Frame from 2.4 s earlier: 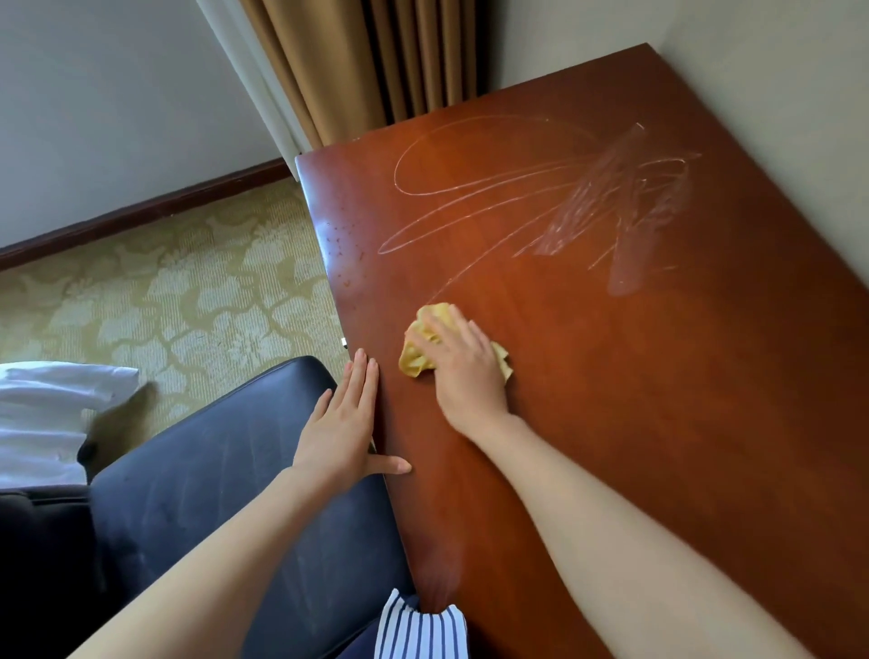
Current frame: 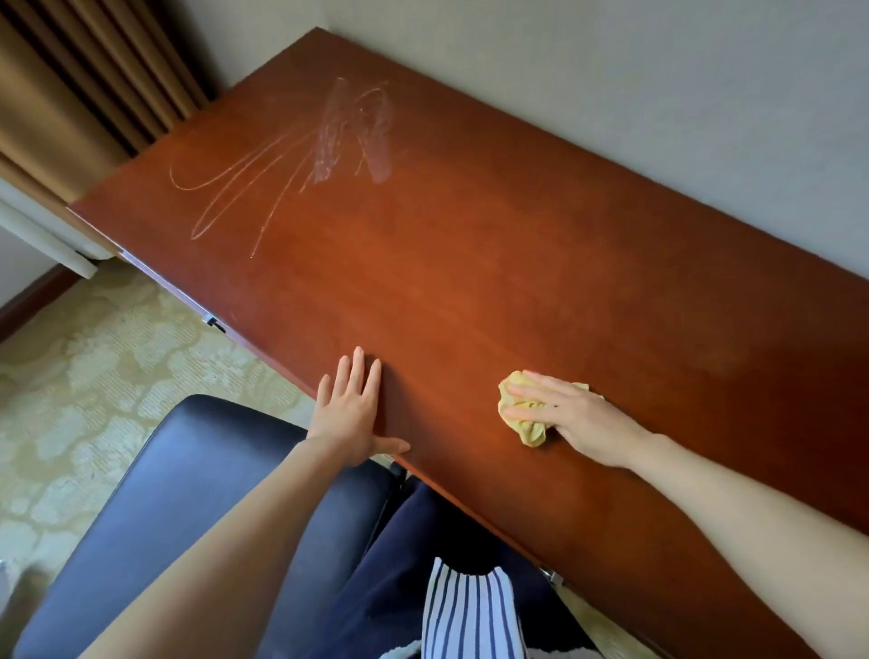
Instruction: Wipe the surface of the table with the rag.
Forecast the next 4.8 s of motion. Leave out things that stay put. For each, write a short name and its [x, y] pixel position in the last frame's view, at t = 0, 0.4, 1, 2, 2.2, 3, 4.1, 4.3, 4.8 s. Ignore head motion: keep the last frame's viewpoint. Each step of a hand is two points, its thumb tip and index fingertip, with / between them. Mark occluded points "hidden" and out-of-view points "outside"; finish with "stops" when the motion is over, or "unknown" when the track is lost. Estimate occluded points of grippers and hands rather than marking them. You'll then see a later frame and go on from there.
yellow rag: hidden [528, 301] [504, 452] [529, 399] [491, 422] [476, 283] [373, 238] [428, 201] [483, 129]
left hand: [412, 441]/[374, 352] [391, 401]/[370, 310] [439, 445]/[433, 336] [447, 473]/[444, 366] [436, 459]/[435, 354] [395, 312]/[401, 230] [320, 212]/[353, 142] [327, 217]/[356, 145] [316, 225]/[345, 170]

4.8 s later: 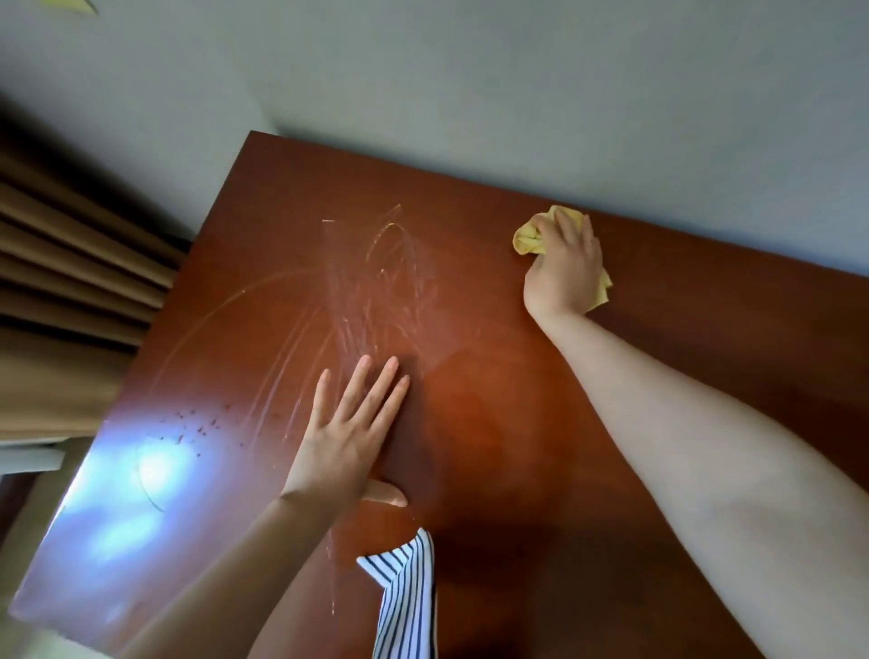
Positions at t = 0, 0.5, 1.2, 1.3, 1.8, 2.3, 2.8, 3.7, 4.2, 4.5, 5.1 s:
yellow rag: [562, 251] [442, 345] [423, 476] [446, 487] [601, 340] [530, 223] [454, 315] [441, 558] [392, 544] [368, 568] [360, 522]
left hand: [399, 524]/[392, 388] [413, 491]/[382, 372] [362, 481]/[385, 365] [381, 478]/[403, 360] [432, 478]/[455, 356] [432, 476]/[455, 354] [432, 476]/[453, 363] [384, 633]/[408, 511] [337, 526]/[366, 496] [352, 508]/[339, 553] [360, 495]/[399, 489]
right hand: [553, 256]/[540, 217] [430, 360]/[398, 328] [424, 489]/[379, 453] [464, 504]/[401, 466] [613, 363]/[571, 320] [517, 228]/[498, 193] [451, 324]/[405, 298] [483, 517]/[472, 485] [426, 530]/[422, 497] [442, 515]/[435, 515] [402, 504]/[404, 494]

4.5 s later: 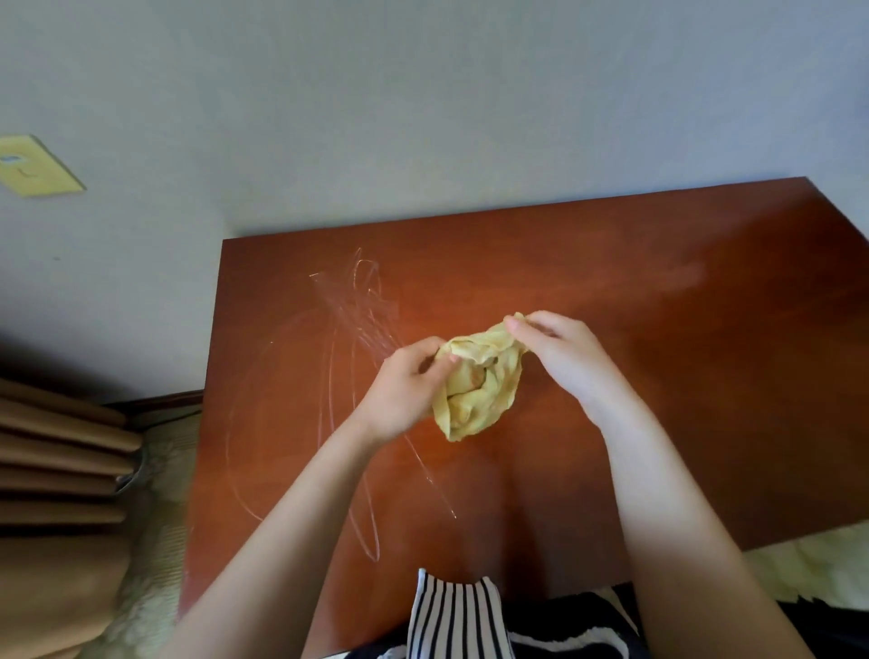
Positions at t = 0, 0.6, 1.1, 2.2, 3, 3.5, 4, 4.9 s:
yellow rag: [479, 379] [460, 370] [502, 376] [505, 353] [455, 240] [398, 293] [538, 255] [388, 277]
left hand: [455, 353]/[461, 375] [454, 348]/[471, 342] [488, 338]/[491, 332] [445, 380]/[446, 369] [459, 405]/[440, 324] [457, 407]/[438, 325] [456, 404]/[441, 325] [408, 386]/[387, 334]
right hand: [505, 316]/[499, 333] [479, 341]/[475, 346] [514, 329]/[490, 318] [522, 379]/[488, 341] [432, 248]/[430, 229] [390, 316]/[367, 302] [526, 267]/[513, 249] [375, 295]/[355, 280]

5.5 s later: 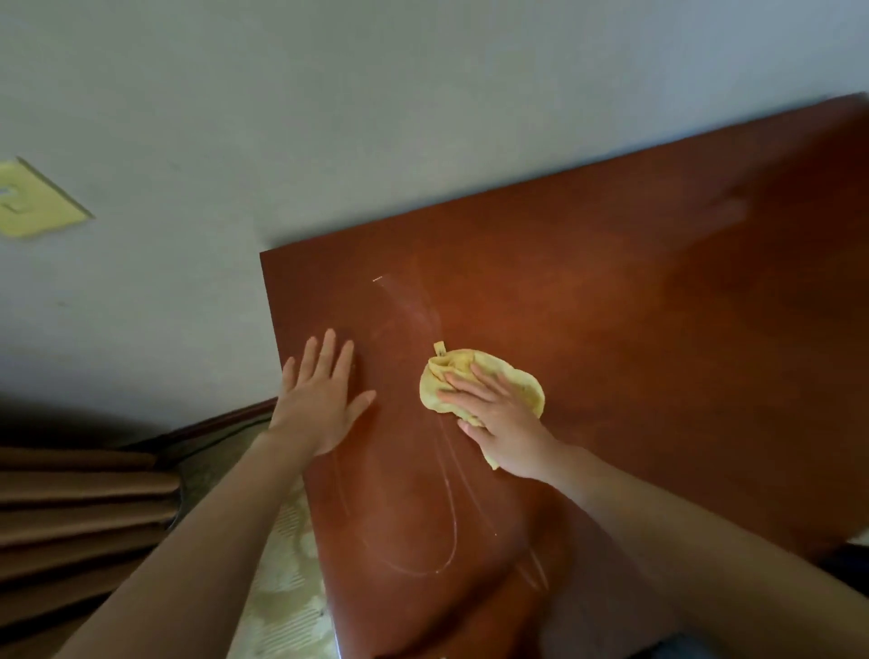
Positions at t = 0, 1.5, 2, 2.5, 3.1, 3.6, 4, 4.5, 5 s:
yellow rag: [479, 394] [427, 331] [440, 240] [358, 270] [460, 301] [474, 235] [387, 264] [385, 342] [312, 265]
left hand: [373, 385]/[347, 334] [382, 402]/[309, 310] [381, 399]/[308, 310] [378, 399]/[305, 311] [381, 398]/[308, 309] [381, 399]/[307, 309] [379, 399]/[304, 309] [345, 386]/[272, 332] [275, 387]/[267, 350]
right hand: [459, 415]/[434, 388] [426, 353]/[392, 337] [423, 246]/[408, 228] [339, 295]/[317, 270] [445, 322]/[423, 295] [443, 239]/[445, 215] [361, 287]/[350, 261] [386, 372]/[351, 357] [302, 277]/[273, 263]

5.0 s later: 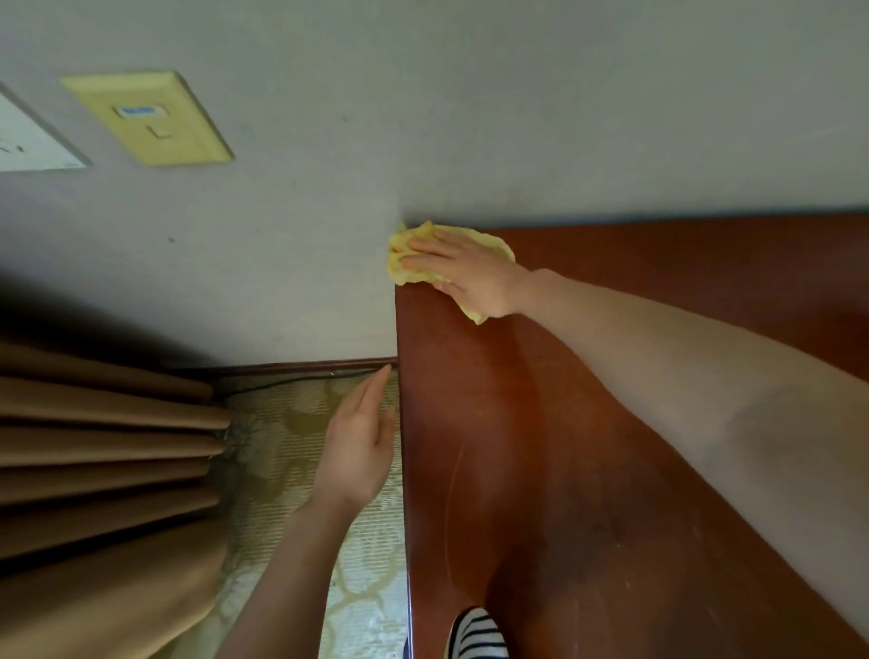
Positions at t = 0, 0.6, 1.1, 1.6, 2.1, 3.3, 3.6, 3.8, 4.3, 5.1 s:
yellow rag: [449, 265] [468, 379] [580, 345] [519, 297] [547, 423] [506, 388] [562, 459] [618, 436] [613, 326] [582, 525]
left hand: [387, 407]/[385, 359] [399, 403]/[391, 359] [442, 416]/[416, 365] [446, 417]/[423, 364] [450, 418]/[424, 364] [451, 419]/[425, 364] [452, 419]/[426, 364] [451, 419]/[423, 365] [448, 415]/[424, 366] [473, 473]/[434, 395]
right hand: [436, 276]/[405, 251] [454, 417]/[420, 399] [568, 367]/[537, 337] [490, 310]/[473, 276] [529, 456]/[500, 432] [475, 411]/[452, 385] [541, 500]/[515, 472] [604, 465]/[579, 432] [578, 329]/[572, 293] [559, 566]/[524, 537]

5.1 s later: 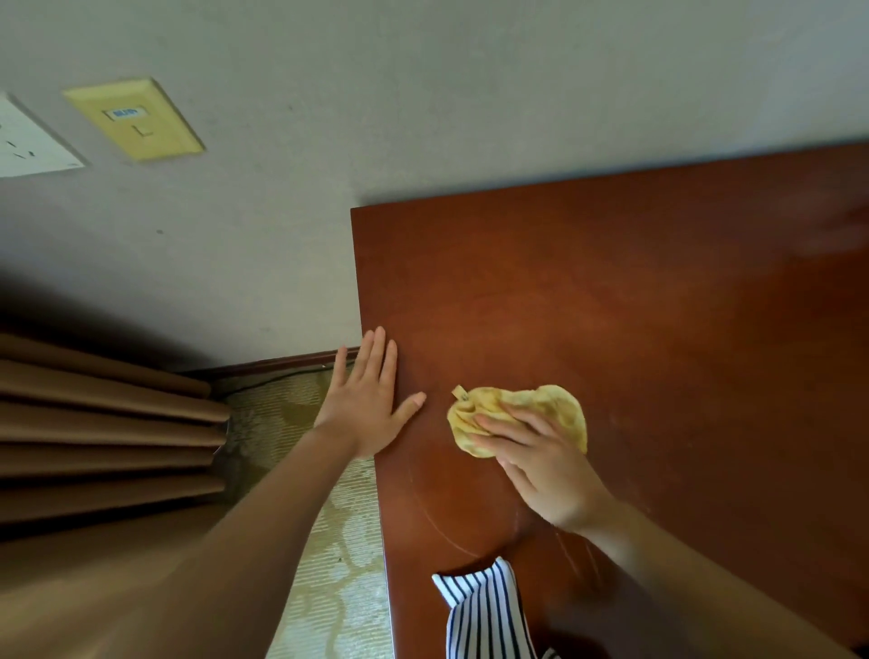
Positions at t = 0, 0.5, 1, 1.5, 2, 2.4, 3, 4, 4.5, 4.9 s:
yellow rag: [516, 423] [590, 384] [518, 446] [521, 501] [460, 351] [424, 366] [442, 612] [652, 503] [553, 617] [652, 630]
left hand: [423, 389]/[389, 333] [426, 568]/[392, 426] [430, 596]/[392, 442] [429, 594]/[391, 440] [448, 573]/[392, 450] [394, 631]/[342, 502] outside/[363, 519] outside/[424, 511] outside/[425, 514] outside/[426, 522]
right hand: [500, 459]/[469, 436] [577, 395]/[542, 370] [487, 474]/[463, 442] [534, 532]/[488, 537] [449, 370]/[414, 357] [396, 383]/[374, 360] [409, 637]/[383, 594] [612, 499]/[604, 451] [528, 650]/[493, 617] outside/[600, 620]

